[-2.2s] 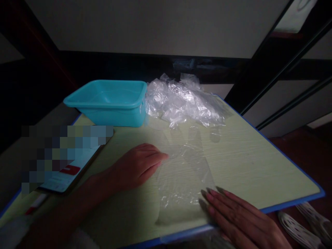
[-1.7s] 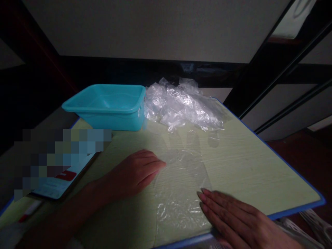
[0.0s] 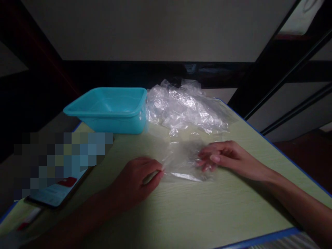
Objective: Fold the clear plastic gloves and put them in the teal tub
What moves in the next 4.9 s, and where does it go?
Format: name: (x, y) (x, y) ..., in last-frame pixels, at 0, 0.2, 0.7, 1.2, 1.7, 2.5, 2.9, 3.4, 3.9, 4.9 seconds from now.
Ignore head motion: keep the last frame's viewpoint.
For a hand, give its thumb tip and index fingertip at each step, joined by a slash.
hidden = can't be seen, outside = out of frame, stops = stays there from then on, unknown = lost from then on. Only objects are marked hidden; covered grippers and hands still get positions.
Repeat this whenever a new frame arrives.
left hand: (162, 171)/(164, 176) (160, 169)/(163, 175) (161, 168)/(161, 176) (162, 160)/(158, 167) (161, 166)/(158, 152) (160, 179)/(159, 150) (152, 190)/(161, 160) (148, 191)/(160, 169) (158, 174)/(159, 156) (161, 171)/(164, 169)
right hand: (207, 158)/(199, 160) (205, 167)/(200, 160) (204, 163)/(193, 150) (201, 152)/(192, 141) (200, 161)/(199, 134) (205, 172)/(195, 140) (205, 173)/(194, 140) (205, 174)/(193, 139) (200, 158)/(197, 138) (198, 164)/(198, 164)

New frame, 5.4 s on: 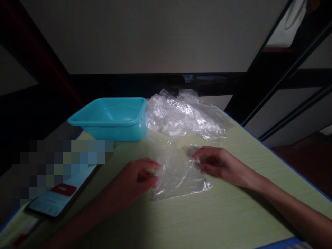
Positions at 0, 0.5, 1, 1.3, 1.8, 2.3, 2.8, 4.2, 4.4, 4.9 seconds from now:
clear plastic glove: (177, 171) (178, 169) (177, 167) (176, 166) (177, 167) (177, 166) (178, 167) (181, 166) (182, 166) (179, 164)
left hand: (159, 177)/(163, 171) (158, 177)/(160, 163) (159, 181)/(161, 161) (159, 186)/(159, 160) (156, 192)/(161, 163) (157, 184)/(157, 155) (153, 184)/(160, 158) unknown
right hand: (198, 168)/(194, 163) (198, 165)/(190, 153) (198, 167)/(192, 151) (202, 181)/(192, 146) (203, 181)/(193, 145) (203, 175)/(194, 144) (206, 177)/(196, 146) (202, 173)/(189, 153) (202, 172)/(190, 154) (188, 197)/(174, 167)

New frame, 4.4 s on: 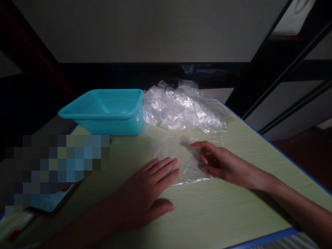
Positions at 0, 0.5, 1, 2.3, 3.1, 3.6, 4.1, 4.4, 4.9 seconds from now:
clear plastic glove: (181, 160) (178, 158) (179, 157) (182, 156) (182, 158) (180, 157) (180, 153) (182, 153) (192, 178)
left hand: (172, 205)/(182, 173) (174, 223)/(186, 180) (174, 225)/(186, 180) (174, 220)/(185, 177) (164, 189)/(176, 170) (164, 188)/(175, 168) (162, 173)/(169, 171) (159, 166)/(166, 169) (158, 163)/(159, 173)
right hand: (201, 166)/(189, 148) (186, 191)/(173, 161) (190, 184)/(182, 149) (194, 137)/(190, 134) (200, 178)/(200, 180) (202, 166)/(200, 171) (206, 159)/(197, 161) (213, 153)/(209, 157) (217, 145)/(220, 150)

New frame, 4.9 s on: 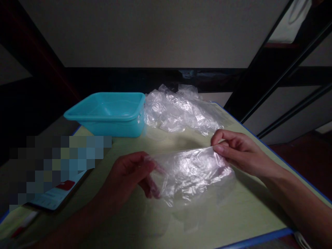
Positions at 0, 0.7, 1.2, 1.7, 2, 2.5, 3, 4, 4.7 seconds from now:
clear plastic glove: (189, 178) (179, 179) (178, 179) (177, 178) stops
left hand: (158, 164)/(158, 173) (154, 157)/(151, 166) (160, 169)/(167, 157) (168, 185)/(169, 159) (164, 183)/(164, 157) (152, 158)/(154, 148) (148, 158)/(153, 156) (145, 157)/(151, 147) (147, 159)/(157, 154)
right hand: (213, 148)/(217, 152) (191, 149)/(195, 155) (185, 168)/(174, 153) (183, 188)/(171, 155) (188, 188)/(178, 151) (199, 147)/(189, 144) (200, 147)/(191, 145) (200, 149)/(191, 148) (199, 150)/(192, 147)

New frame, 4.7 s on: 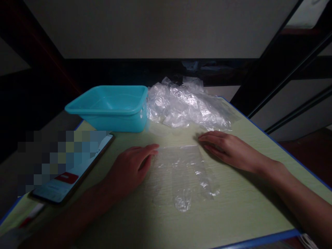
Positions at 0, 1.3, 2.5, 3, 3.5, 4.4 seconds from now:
left hand: (150, 155)/(160, 150) (152, 151)/(155, 151) (170, 168)/(175, 151) (169, 167)/(174, 150) (162, 163)/(171, 149) (155, 161)/(164, 148)
right hand: (205, 146)/(196, 143) (202, 168)/(187, 146) (191, 187)/(176, 150) (187, 185)/(173, 149) (196, 179)/(181, 148) (208, 161)/(194, 143)

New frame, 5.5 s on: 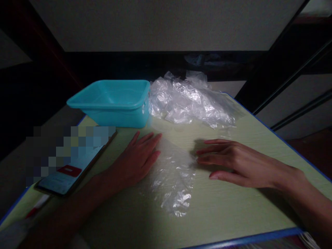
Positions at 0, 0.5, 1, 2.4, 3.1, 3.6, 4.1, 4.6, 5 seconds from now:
clear plastic glove: (169, 173) (164, 174) (163, 177) (163, 181) stops
left hand: (158, 151)/(161, 138) (158, 150)/(162, 137) (159, 153)/(166, 139) (170, 172)/(183, 164) (171, 173)/(183, 164) (171, 173)/(182, 165) (170, 172)/(182, 162) (165, 162)/(173, 149) (165, 161)/(174, 149)
right hand: (209, 180)/(196, 168) (209, 182)/(189, 166) (203, 190)/(191, 185) (208, 180)/(202, 181) (204, 182)/(198, 182) (203, 185)/(195, 181) (200, 184)/(191, 180) (199, 181)/(185, 173) (189, 171)/(176, 166)

